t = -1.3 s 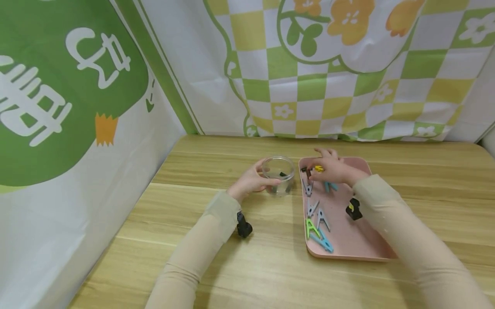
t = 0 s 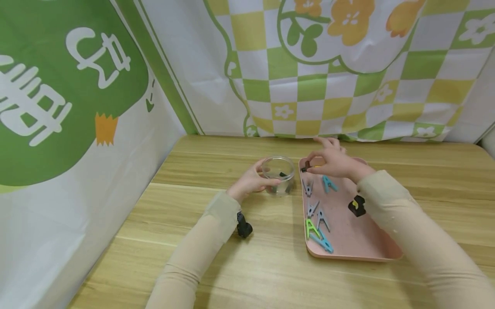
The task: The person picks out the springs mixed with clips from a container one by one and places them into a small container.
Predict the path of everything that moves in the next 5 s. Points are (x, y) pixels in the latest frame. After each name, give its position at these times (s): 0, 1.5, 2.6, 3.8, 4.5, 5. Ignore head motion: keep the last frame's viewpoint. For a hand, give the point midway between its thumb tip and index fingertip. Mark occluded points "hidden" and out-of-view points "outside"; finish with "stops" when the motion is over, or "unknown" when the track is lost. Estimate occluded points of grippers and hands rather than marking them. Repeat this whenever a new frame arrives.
small brown spring: (307, 165) (288, 166) hidden hidden hidden hidden
right hand: (300, 167) (280, 168) (282, 166) (291, 160) (295, 162) (300, 164)

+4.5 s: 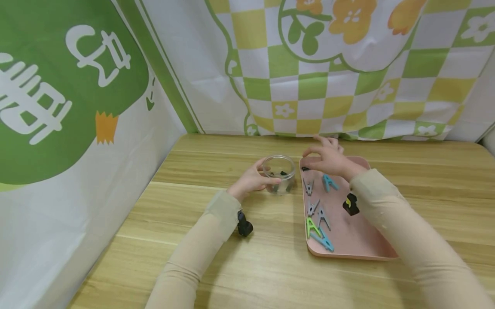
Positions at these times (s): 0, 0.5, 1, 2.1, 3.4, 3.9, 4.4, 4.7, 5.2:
small black spring: (306, 168) (306, 168) (306, 168) (306, 168) (309, 171) (311, 168) (314, 164) stops
right hand: (296, 161) (301, 163) (302, 166) (302, 168) (303, 170) (305, 168) (306, 165) stops

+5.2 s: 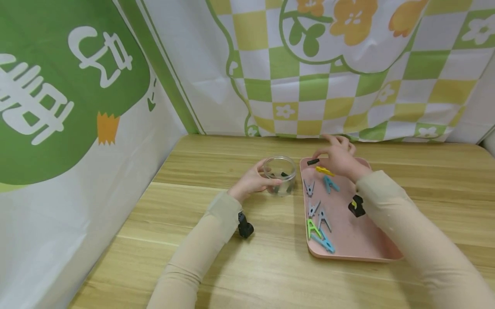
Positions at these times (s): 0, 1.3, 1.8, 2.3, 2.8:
small black spring: (313, 161) (289, 162) (286, 164) hidden hidden
right hand: (307, 163) (284, 162) (281, 165) (277, 161) (289, 156)

